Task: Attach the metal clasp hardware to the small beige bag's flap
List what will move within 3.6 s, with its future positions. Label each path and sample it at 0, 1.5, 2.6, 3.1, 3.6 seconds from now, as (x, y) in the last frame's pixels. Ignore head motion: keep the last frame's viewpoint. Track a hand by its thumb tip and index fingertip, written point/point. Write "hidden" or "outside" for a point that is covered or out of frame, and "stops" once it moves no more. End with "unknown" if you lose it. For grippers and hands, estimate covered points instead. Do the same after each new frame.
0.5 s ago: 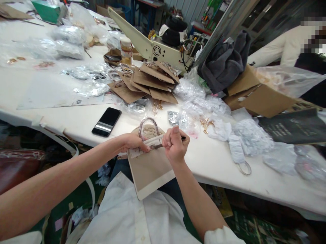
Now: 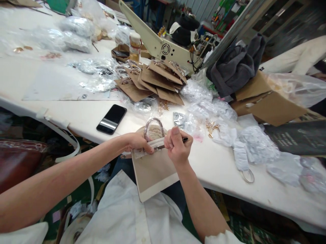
dark flat metal tool: (172, 144) (166, 141) (175, 150) (161, 138) (169, 154)
right hand: (174, 129)/(172, 146) (164, 114)/(168, 133) (183, 133)/(177, 151) (157, 110)/(162, 128) (175, 138)/(170, 156)

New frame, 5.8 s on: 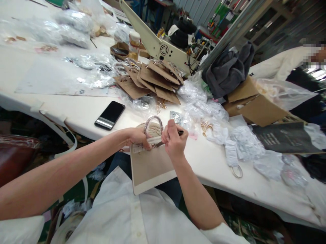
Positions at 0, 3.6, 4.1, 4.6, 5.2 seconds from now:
small beige bag with ring handles: (152, 163) hidden hidden hidden (167, 153)
dark flat metal tool: (169, 139) hidden hidden (202, 153) (202, 153)

